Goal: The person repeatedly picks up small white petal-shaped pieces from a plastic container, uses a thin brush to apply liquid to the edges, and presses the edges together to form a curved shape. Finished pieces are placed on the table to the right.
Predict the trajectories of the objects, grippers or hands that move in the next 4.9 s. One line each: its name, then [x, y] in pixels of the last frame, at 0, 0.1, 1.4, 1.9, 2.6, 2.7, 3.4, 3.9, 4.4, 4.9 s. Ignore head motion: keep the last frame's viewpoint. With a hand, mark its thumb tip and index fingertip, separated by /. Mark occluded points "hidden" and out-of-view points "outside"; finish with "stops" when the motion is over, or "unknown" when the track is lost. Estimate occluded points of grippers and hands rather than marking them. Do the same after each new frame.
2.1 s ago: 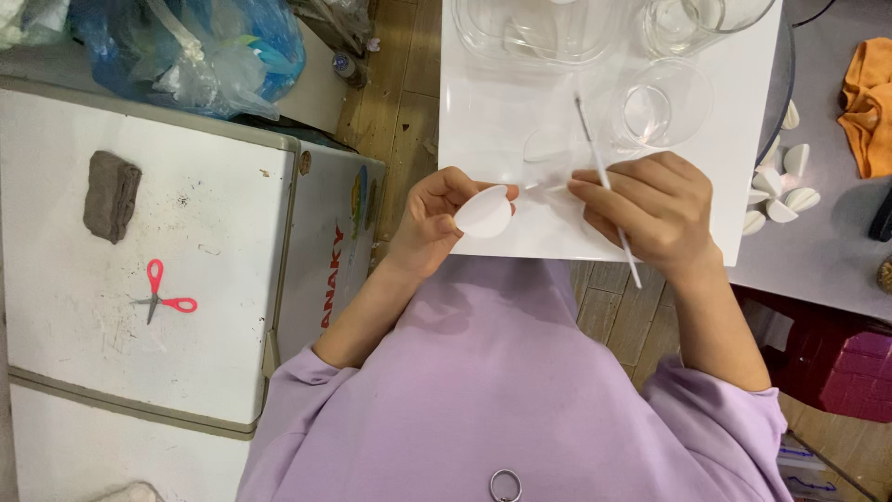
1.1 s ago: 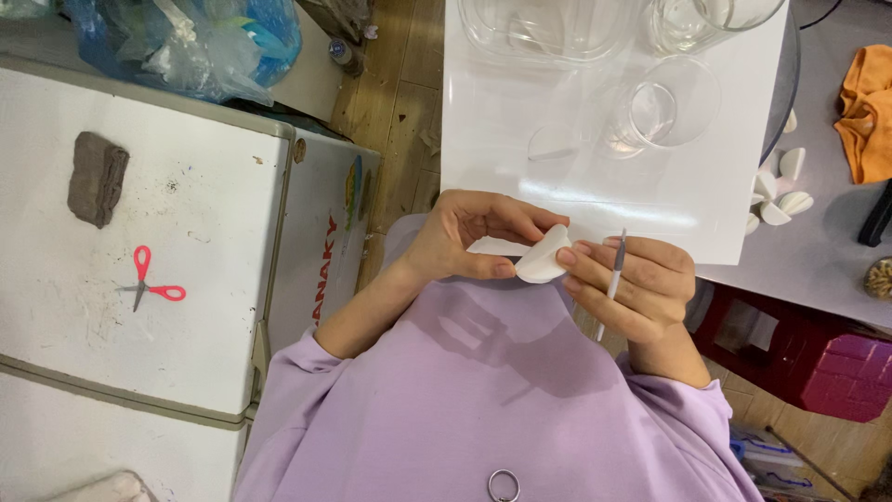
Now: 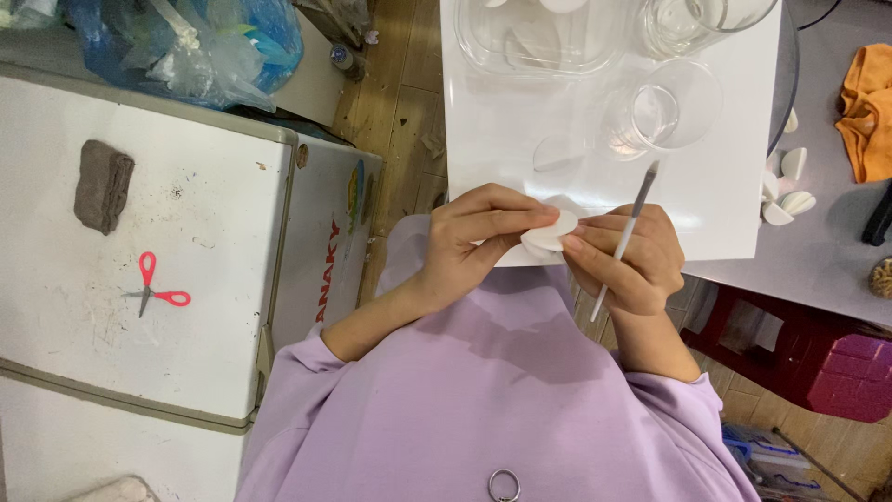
thin white brush: [623, 243] [616, 237] [855, 81] [824, 157] [688, 278] [670, 296] [684, 242] [676, 234] [676, 239] [658, 226]
white petal piece: [549, 229] [548, 227] [536, 215] [521, 203] [531, 212] [526, 206] [627, 258] [624, 236] [623, 235] [598, 209]
white petal piece: [557, 153] [557, 153] [557, 153] [557, 153] [557, 153] [557, 153] [573, 173] [573, 188] [590, 189] [582, 208]
left hand: [529, 234]/[547, 218] [525, 227]/[543, 213] [525, 215]/[534, 187] [514, 197]/[524, 169] [518, 204]/[534, 178] [517, 199]/[531, 172] [563, 185]/[569, 165] [564, 175]/[562, 165] [584, 188]/[569, 179] [568, 216]/[548, 224]
right hand: [554, 227]/[571, 240] [551, 225]/[568, 237] [795, 47]/[781, 26] [772, 109]/[753, 109] [649, 263]/[642, 251] [632, 285]/[628, 274] [639, 253]/[637, 244] [631, 240]/[641, 232] [629, 240]/[645, 236] [601, 216]/[618, 216]

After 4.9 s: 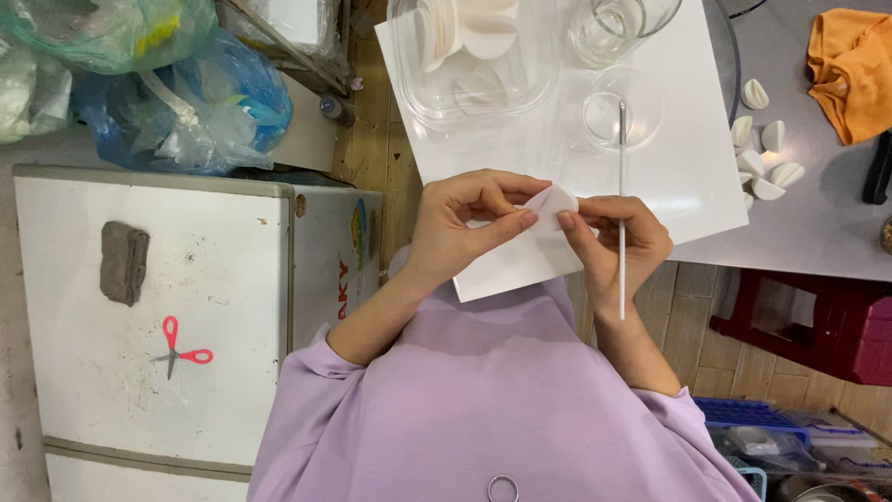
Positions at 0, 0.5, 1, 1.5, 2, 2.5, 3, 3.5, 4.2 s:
thin white brush: [622, 211] [620, 210] [619, 219] [584, 210] [588, 200] [575, 197] [565, 205] [607, 198] [573, 216]
white petal piece: [557, 205] [556, 204] [549, 215] [534, 210] [538, 219] [537, 219] [531, 236] [537, 221] [527, 240]
left hand: [527, 217]/[509, 227] [539, 223]/[528, 226] [535, 214]/[528, 196] [537, 213]/[530, 195] [539, 232]/[541, 193] [548, 252]/[540, 194] [511, 224]/[522, 210] [544, 251]/[534, 184] [529, 300]/[528, 209]
right hand: [565, 210]/[583, 207] [562, 208]/[579, 205] [553, 221]/[572, 220] [523, 226]/[546, 199] [551, 210]/[554, 200] [553, 204]/[553, 200] [543, 222]/[538, 217] [549, 254]/[568, 198] [547, 266]/[564, 247]

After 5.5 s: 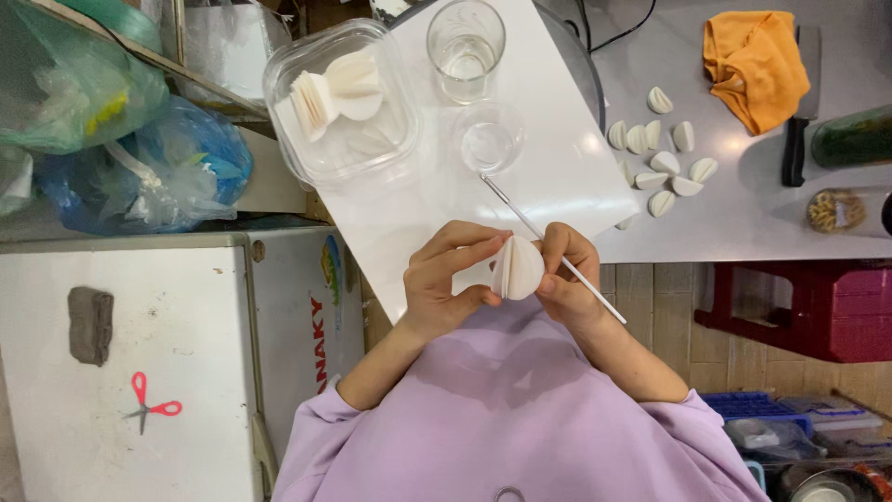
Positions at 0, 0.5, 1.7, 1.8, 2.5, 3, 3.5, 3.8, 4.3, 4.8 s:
thin white brush: [552, 248] [688, 239] [788, 144] [717, 177] [586, 209] [569, 216] [559, 226] [517, 202] [479, 198] [523, 210]
white petal piece: [517, 268] [586, 264] [708, 137] stops
white petal piece: hidden hidden hidden hidden hidden hidden [396, 89] [438, 194] [441, 238] [439, 213]
left hand: [505, 302]/[503, 241] [649, 266]/[663, 224] [498, 246]/[495, 211] [453, 203]/[450, 175] [385, 85]/[367, 38] [378, 89]/[372, 38] [379, 84]/[368, 74] [418, 193]/[425, 175] [388, 224]/[411, 207] [416, 240]/[406, 201]
right hand: [546, 279]/[555, 268] [648, 272]/[667, 259] [779, 122]/[778, 99] [714, 168]/[698, 139] [572, 201]/[556, 169] [555, 205]/[543, 177] [519, 203]/[526, 189] [460, 199]/[468, 187] [500, 221]/[477, 230] [469, 215]/[482, 201]

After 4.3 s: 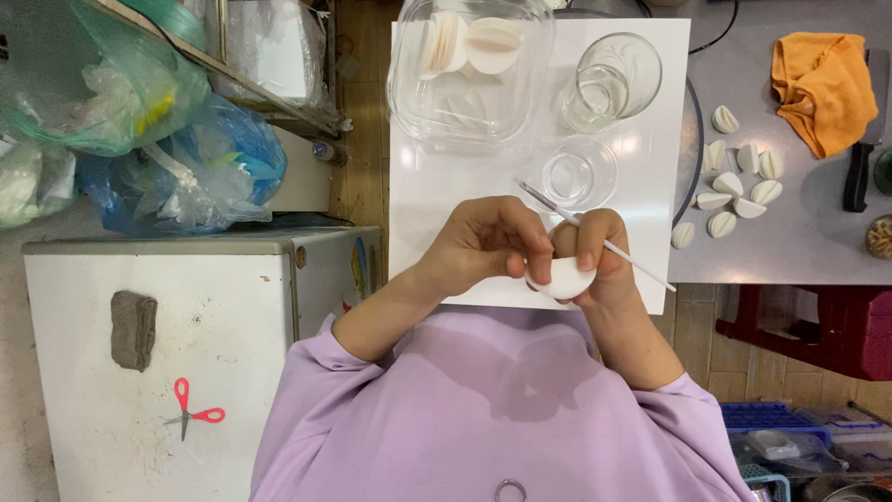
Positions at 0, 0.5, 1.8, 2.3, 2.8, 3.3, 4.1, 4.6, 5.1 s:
thin white brush: [595, 234] [640, 248] [677, 260] [669, 48] [691, 283] [723, 268] [698, 245] [662, 257] [597, 251]
white petal piece: [562, 278] [559, 251] [499, 223] [478, 221] [538, 251] [532, 234] hidden hidden [551, 273]
left hand: [520, 265]/[538, 247] [541, 280]/[552, 248] [472, 243]/[491, 201] [444, 235]/[474, 208] [488, 243]/[536, 237] [493, 234]/[533, 217] [496, 218]/[537, 159] [502, 221]/[537, 157] [521, 314]/[532, 236]
right hand: [621, 261]/[588, 266] [577, 249]/[592, 236] [645, 229]/[641, 174] [613, 59]/[629, 57] [636, 305]/[593, 262] [659, 255]/[640, 232] [609, 228]/[602, 206] [585, 246]/[578, 230] [560, 277]/[568, 265]

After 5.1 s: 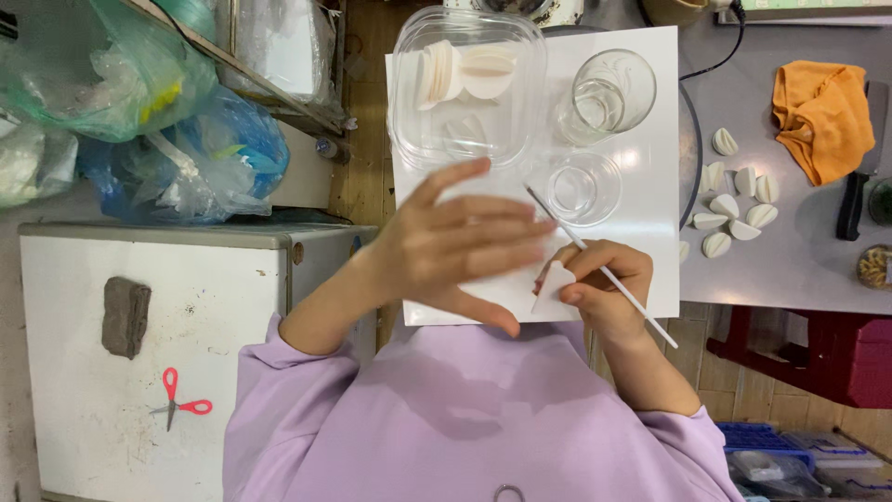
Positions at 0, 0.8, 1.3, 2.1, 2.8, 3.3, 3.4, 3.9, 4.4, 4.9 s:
thin white brush: [601, 266] [612, 263] [638, 236] [620, 219] [611, 226] [591, 232] [577, 239] [584, 246] [543, 256] [545, 261]
white petal piece: [553, 286] [554, 262] [567, 237] [548, 204] [538, 221] [530, 241] [521, 248] [527, 250] [503, 244] [503, 244]
white petal piece: hidden hidden [523, 139] [539, 207] [529, 225] [528, 242] hidden hidden hidden hidden
left hand: [525, 327]/[541, 250] [470, 109]/[463, 95] [504, 144]/[486, 150] [526, 215]/[515, 221] [530, 222]/[522, 197] [520, 248]/[483, 215] [521, 253]/[490, 231] [513, 253]/[509, 238] [483, 102]/[485, 56] [488, 109]/[485, 57]
right hand: [563, 290]/[571, 279] [563, 276]/[582, 271] [573, 242]/[611, 234] [548, 211]/[588, 213] [542, 219]/[577, 227] [510, 269]/[552, 231] [512, 252]/[540, 233] [540, 239]/[551, 230] [500, 257]/[516, 233] [506, 255]/[516, 241]

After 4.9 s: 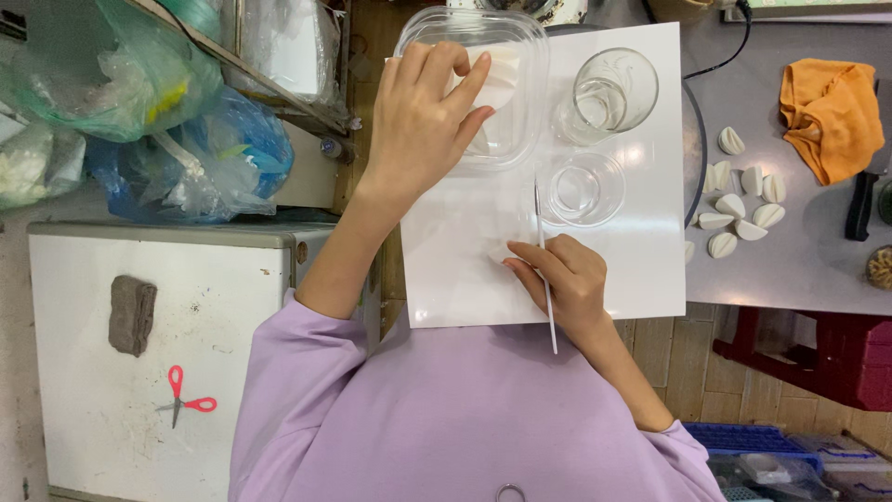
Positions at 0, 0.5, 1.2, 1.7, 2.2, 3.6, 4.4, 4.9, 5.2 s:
thin white brush: [545, 265] [546, 265] [587, 258] [595, 223] [619, 228] [624, 260] [675, 264] [704, 68] [694, 71]
white petal piece: hidden hidden [511, 151] [547, 220] [550, 233] [560, 264] [510, 253] [471, 236] [487, 242]
left hand: [490, 113]/[487, 62] [486, 113]/[484, 78] [500, 138]/[487, 129] [539, 218]/[536, 209] [534, 227]/[545, 202] [547, 299]/[560, 266] [489, 285]/[496, 242] [431, 248]/[471, 220] [446, 247]/[484, 226]
right hand: [506, 259]/[516, 244] [506, 257]/[515, 246] [537, 253]/[548, 232] [542, 231]/[563, 200] [567, 233]/[582, 211] [575, 270]/[586, 252] [651, 258]/[615, 237] [649, 72]/[656, 88] [645, 83]/[649, 86]

